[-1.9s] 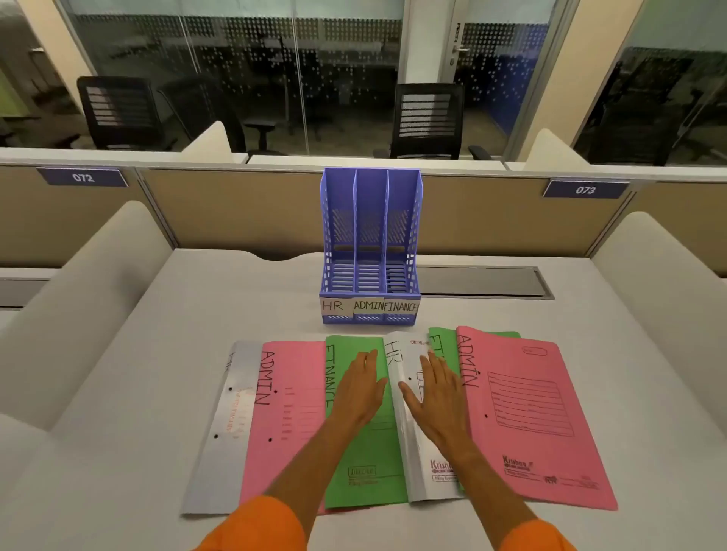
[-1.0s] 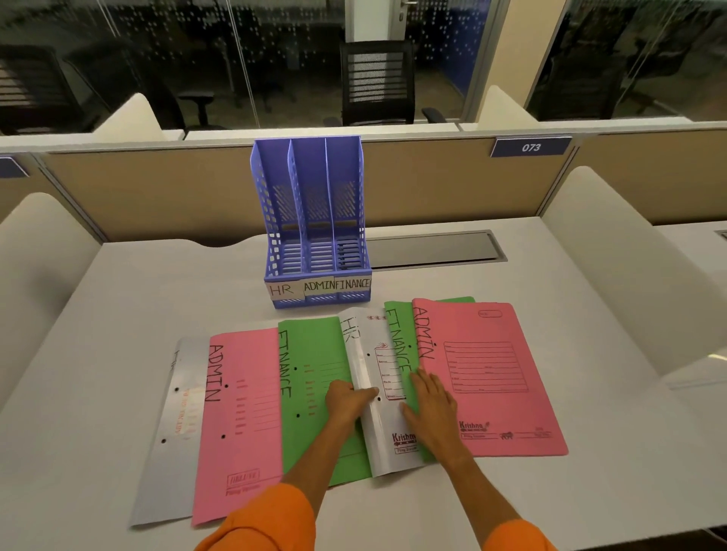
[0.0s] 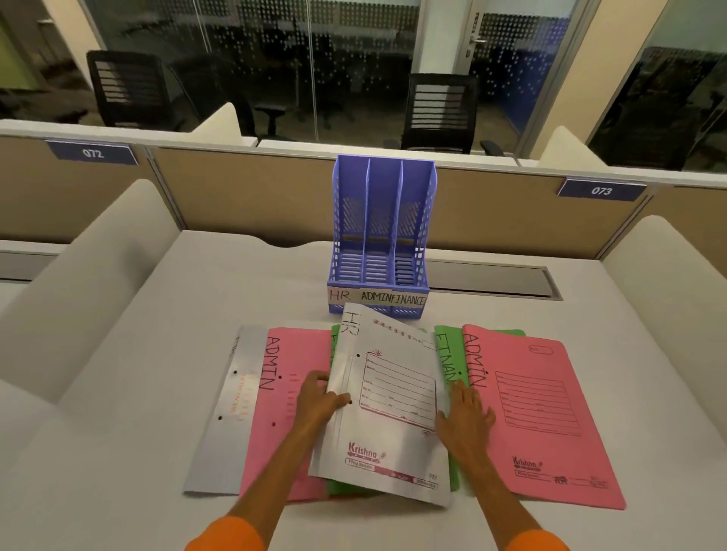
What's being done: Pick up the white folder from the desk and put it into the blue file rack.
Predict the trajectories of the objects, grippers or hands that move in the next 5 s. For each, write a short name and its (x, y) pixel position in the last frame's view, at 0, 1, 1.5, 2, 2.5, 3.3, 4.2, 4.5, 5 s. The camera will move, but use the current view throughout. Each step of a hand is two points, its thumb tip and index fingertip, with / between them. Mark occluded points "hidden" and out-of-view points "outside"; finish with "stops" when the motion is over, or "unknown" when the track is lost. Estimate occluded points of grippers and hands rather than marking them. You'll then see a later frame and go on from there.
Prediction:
white HR folder with bold red print: (389, 400) (165, 395) (125, 393) (146, 394) stops
white HR folder with faint print: (233, 407) (233, 407) (233, 407) (233, 407) (233, 407) (234, 393) (148, 372) (151, 393) (161, 395)
left hand: (346, 400)/(327, 379) (107, 400)/(97, 381) (67, 403)/(59, 379) (96, 401)/(87, 384) (220, 392)/(203, 388) (242, 392)/(217, 385) (104, 361)/(99, 354) (112, 384)/(99, 381) (138, 378)/(116, 365)
right hand: (437, 409)/(450, 381) (232, 381)/(244, 366) (207, 386)/(210, 378) (209, 384)/(212, 380) (242, 384)/(252, 358) (261, 379)/(288, 361) (204, 381)/(211, 392) (198, 405)/(204, 406) (197, 398)/(224, 393)

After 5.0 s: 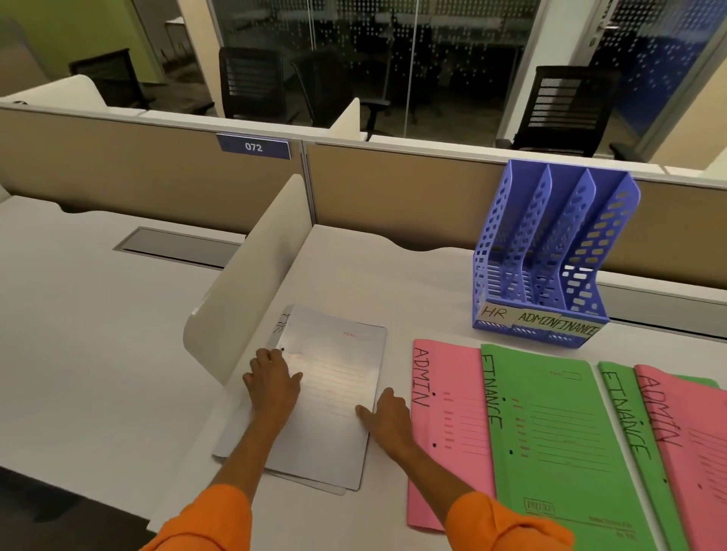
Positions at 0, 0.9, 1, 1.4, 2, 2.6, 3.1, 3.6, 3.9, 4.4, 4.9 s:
white HR folder with faint print: (324, 394) (288, 376) stops
pink ADMIN folder with red print: (452, 426) (452, 426) (452, 426) (452, 426) (453, 430) (456, 421) (476, 388) (582, 423) (699, 459) outside outside
left hand: (304, 374)/(284, 358) (458, 423)/(421, 400) (460, 426)/(423, 402) (467, 426)/(433, 400) (454, 433)/(428, 421) (439, 399)/(419, 377) (463, 377)/(431, 348) (564, 411)/(551, 399) (661, 449)/(643, 433) outside outside/(712, 451)
right hand: (359, 404)/(380, 401) (506, 428)/(525, 405) (512, 433)/(530, 409) (527, 442)/(547, 419) (530, 458)/(543, 436) (532, 455)/(543, 438) (539, 406)/(522, 414) (656, 441)/(653, 439) outside outside outside

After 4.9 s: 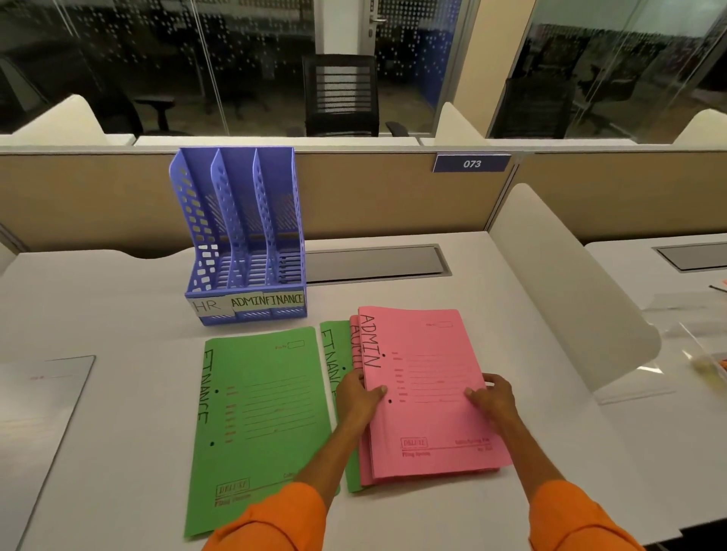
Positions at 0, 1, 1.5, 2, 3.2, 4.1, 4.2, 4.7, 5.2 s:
pink ADMIN folder with red print: (425, 386) (433, 394) (468, 408) (462, 394) stops
pink ADMIN folder with black print: (357, 358) (369, 397) (406, 410) (399, 405) stops
green FINANCE folder: (336, 364) (336, 364) (336, 364) (336, 364) (365, 396) (262, 414) (261, 414) (265, 416) (259, 398)
left hand: (387, 389)/(376, 375) (391, 401)/(369, 391) (428, 426)/(410, 411) (350, 415)/(332, 399) (347, 401)/(331, 405) (206, 426)/(203, 421) (206, 428)/(202, 424) (213, 437)/(199, 429) (185, 409)/(171, 393)
right hand: (468, 393)/(482, 380) (470, 398)/(491, 389) (506, 411)/(526, 400) (436, 391)/(452, 368) (393, 412)/(421, 380) (299, 404)/(319, 392) (300, 406)/(318, 392) (300, 410)/(321, 392) (226, 384)/(261, 360)

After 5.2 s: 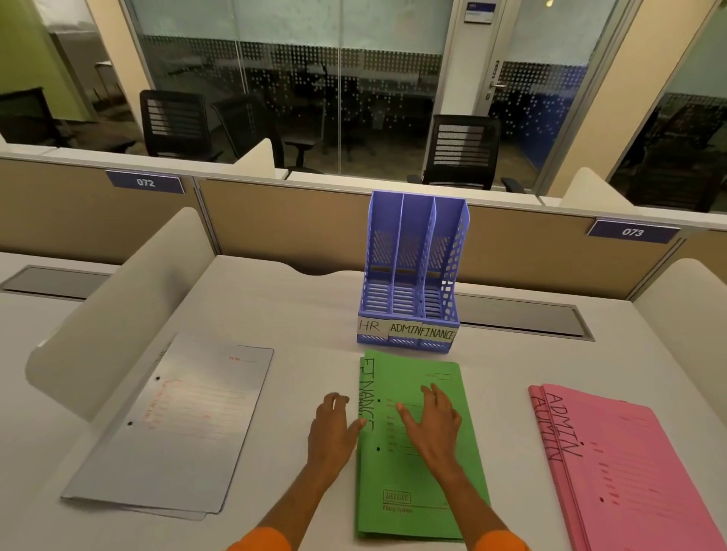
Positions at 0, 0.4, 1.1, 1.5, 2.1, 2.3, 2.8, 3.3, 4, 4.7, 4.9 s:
white HR folder with faint print: (182, 418) (182, 418) (182, 418) (182, 418) (203, 418) (210, 397) (266, 296) (325, 304) (364, 206) (348, 208) (360, 199)
left hand: (363, 416)/(346, 397) (293, 397)/(276, 376) (147, 424)/(128, 409) (141, 425)/(122, 413) (162, 410)/(135, 396) (176, 389)/(149, 374) (259, 317)/(229, 311) (322, 307)/(295, 292) (367, 246)/(344, 229) (356, 244)/(332, 229) (369, 241)/(347, 225)
right hand: (400, 402)/(425, 386) (324, 396)/(348, 372) (202, 435)/(229, 402) (206, 443)/(234, 408) (214, 441)/(243, 409) (237, 419)/(268, 392) (301, 365)/(298, 375) (354, 359)/(361, 346) (397, 337)/(405, 303) (388, 340)/(400, 307) (390, 342)/(400, 307)

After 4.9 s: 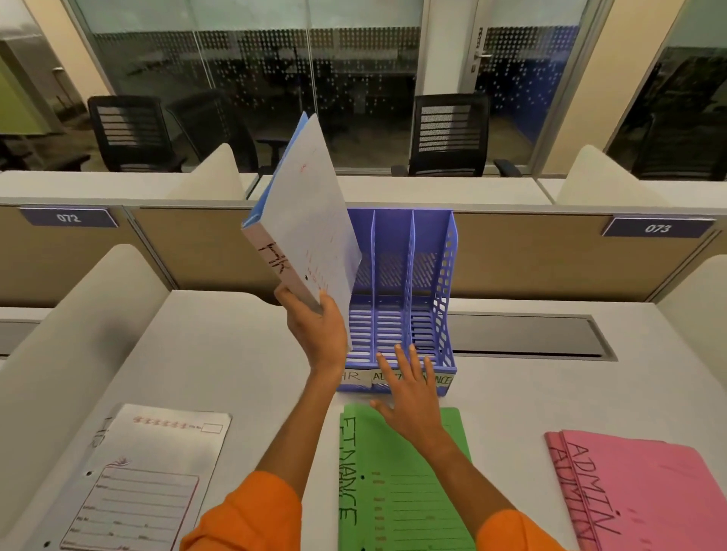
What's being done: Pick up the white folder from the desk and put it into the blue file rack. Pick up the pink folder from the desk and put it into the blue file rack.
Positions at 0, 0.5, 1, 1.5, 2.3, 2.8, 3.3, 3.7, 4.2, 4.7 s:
white HR folder with bold red print: (127, 506) (127, 506) (127, 506) (127, 506) (127, 506) (127, 506) (132, 522) (140, 521) (137, 489) (251, 442)
white HR folder with faint print: (311, 233) (336, 263) (336, 279) (318, 289) stops
left hand: (327, 289)/(294, 274) (341, 315)/(319, 300) (346, 332)/(326, 317) (356, 356)/(325, 330) (270, 450)/(253, 403) (105, 510)/(81, 475) (35, 548)/(19, 536) (41, 520)/(31, 517) (10, 522)/outside (142, 525)/(156, 480)
right hand: (372, 399)/(381, 353) (375, 400)/(381, 351) (376, 400)/(382, 351) (378, 398)/(384, 346) (285, 454)/(312, 391) (150, 526)/(177, 453) outside/(164, 520) outside/(170, 520) (163, 516)/(214, 465) (298, 437)/(296, 424)

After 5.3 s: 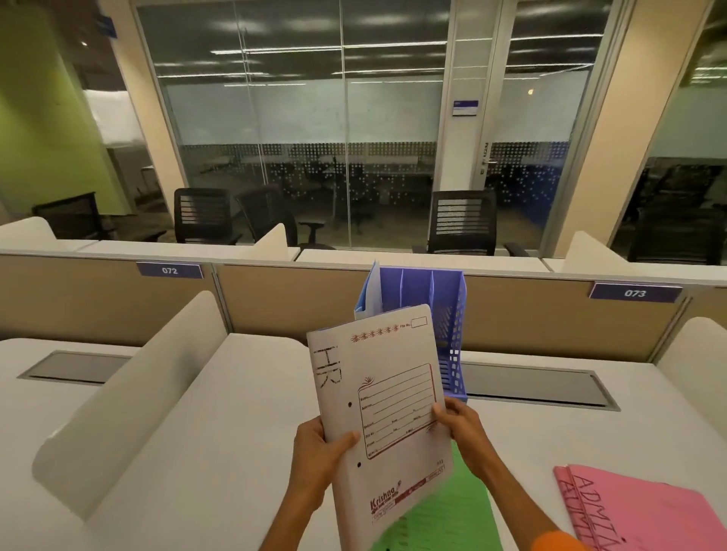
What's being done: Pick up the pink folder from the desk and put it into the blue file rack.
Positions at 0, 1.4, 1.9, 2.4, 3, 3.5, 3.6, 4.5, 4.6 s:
white HR folder with bold red print: (386, 420) (376, 285) (383, 282) (386, 280) (383, 317) (382, 324) stops
left hand: (357, 438)/(353, 421) (383, 318)/(373, 316) (389, 315)/(375, 312) (395, 316)/(373, 306) (394, 354)/(375, 340) (390, 382)/(376, 371) (388, 393)/(377, 379) (386, 471)/(378, 449) (399, 477)/(391, 455)
right hand: (432, 410)/(429, 404) (425, 412)/(432, 380) (426, 416)/(432, 380) (424, 417)/(431, 380) (424, 419)/(430, 380) (421, 421)/(431, 379) (420, 420)/(433, 378) (438, 486)/(456, 439) (452, 492)/(470, 445)

